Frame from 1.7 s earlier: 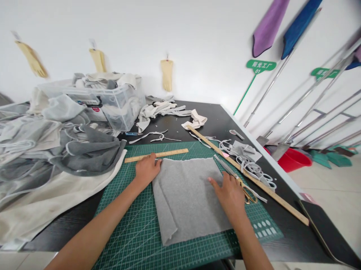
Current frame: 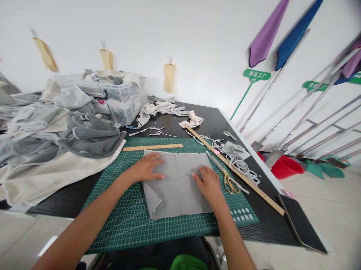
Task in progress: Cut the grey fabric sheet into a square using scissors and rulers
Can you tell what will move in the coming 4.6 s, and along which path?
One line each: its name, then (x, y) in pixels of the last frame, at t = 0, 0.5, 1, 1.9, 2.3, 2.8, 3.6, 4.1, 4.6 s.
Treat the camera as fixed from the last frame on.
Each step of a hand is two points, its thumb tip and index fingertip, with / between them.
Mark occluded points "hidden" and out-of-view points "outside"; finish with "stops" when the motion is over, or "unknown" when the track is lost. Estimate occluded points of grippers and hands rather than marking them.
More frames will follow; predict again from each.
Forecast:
short wooden ruler: (153, 147) (153, 147) (153, 147) (153, 147) (155, 148) (153, 146) (143, 129) (144, 132) (145, 133)
gold-handled scissors: (225, 173) (221, 170) (223, 173) (225, 175) (225, 174) (232, 179) stops
left hand: (161, 176)/(163, 159) (152, 172)/(150, 153) (166, 181)/(169, 163) (164, 162)/(163, 154) (140, 151)/(140, 150) (137, 149)/(137, 149) (128, 143)/(130, 142) (130, 145)/(132, 145) (131, 146)/(133, 145)
right hand: (196, 174)/(199, 169) (222, 174)/(224, 166) (226, 174)/(226, 175) (236, 174)/(238, 172) (225, 175)/(227, 173) (204, 177)/(206, 166) (162, 199)/(170, 174) unknown

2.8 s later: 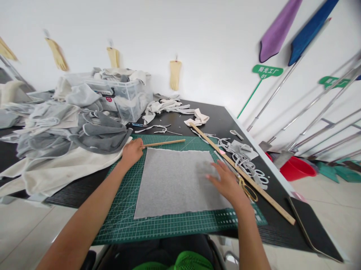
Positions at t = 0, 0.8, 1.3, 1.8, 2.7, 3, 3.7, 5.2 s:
short wooden ruler: (159, 144) (148, 126) (149, 130) (150, 131) (154, 132) (152, 132) (158, 140) (156, 141)
left hand: (143, 147)/(142, 146) (134, 140)/(136, 140) (136, 142)/(138, 142) (137, 143)/(139, 142) (140, 143)/(142, 142) (139, 143)/(141, 142) (144, 146)/(143, 142) (153, 156)/(145, 143)
right hand: (209, 175)/(211, 165) (167, 196)/(175, 172) unknown

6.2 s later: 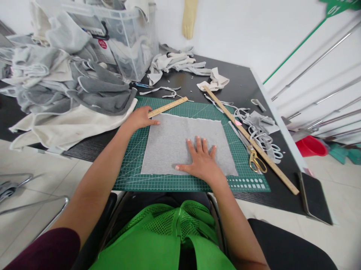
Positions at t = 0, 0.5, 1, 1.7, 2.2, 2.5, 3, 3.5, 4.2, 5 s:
short wooden ruler: (164, 108) (165, 108) (164, 108) (169, 101) (191, 128) (191, 129) (188, 129) (190, 126) (188, 120) (185, 120)
left hand: (160, 123)/(153, 112) (161, 120)/(153, 113) (161, 121)/(153, 112) (160, 113)/(158, 111) (178, 131)/(179, 128) (179, 132)/(184, 131) (191, 134)/(187, 131) (196, 126)/(197, 128) (188, 120)/(191, 121) (191, 123)/(192, 118)

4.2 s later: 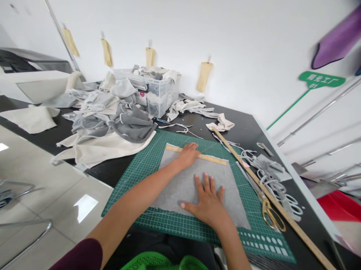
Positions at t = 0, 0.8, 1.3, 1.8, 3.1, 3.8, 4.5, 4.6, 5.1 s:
left hand: (197, 155)/(199, 156) (199, 159)/(200, 154) (204, 166)/(206, 160) (205, 167)/(206, 159) (204, 173)/(199, 157) (176, 174)/(168, 155) (168, 174)/(165, 152) (167, 173)/(168, 156) (166, 171)/(168, 158)

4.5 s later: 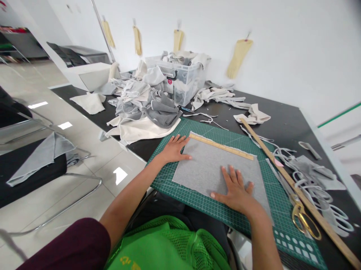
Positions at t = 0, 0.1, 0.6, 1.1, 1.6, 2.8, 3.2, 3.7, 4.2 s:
left hand: (192, 159)/(190, 139) (191, 158)/(192, 143) (190, 155)/(192, 145) (189, 152)/(190, 142) (189, 151)/(191, 142) (189, 151)/(190, 142) (189, 151)/(190, 141) (190, 151)/(191, 142) (200, 161)/(202, 159)

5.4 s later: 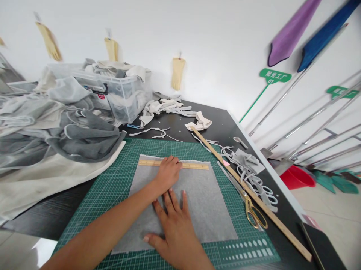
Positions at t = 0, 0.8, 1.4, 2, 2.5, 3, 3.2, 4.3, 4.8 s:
left hand: (179, 166)/(180, 168) (187, 175)/(184, 168) (188, 177)/(188, 167) (190, 179)/(186, 171) (192, 183)/(190, 168) stops
right hand: (148, 234)/(154, 199) (147, 237)/(153, 203) (144, 238)/(152, 200) (146, 236)/(151, 201) (143, 239)/(152, 200) (145, 237)/(152, 200) stops

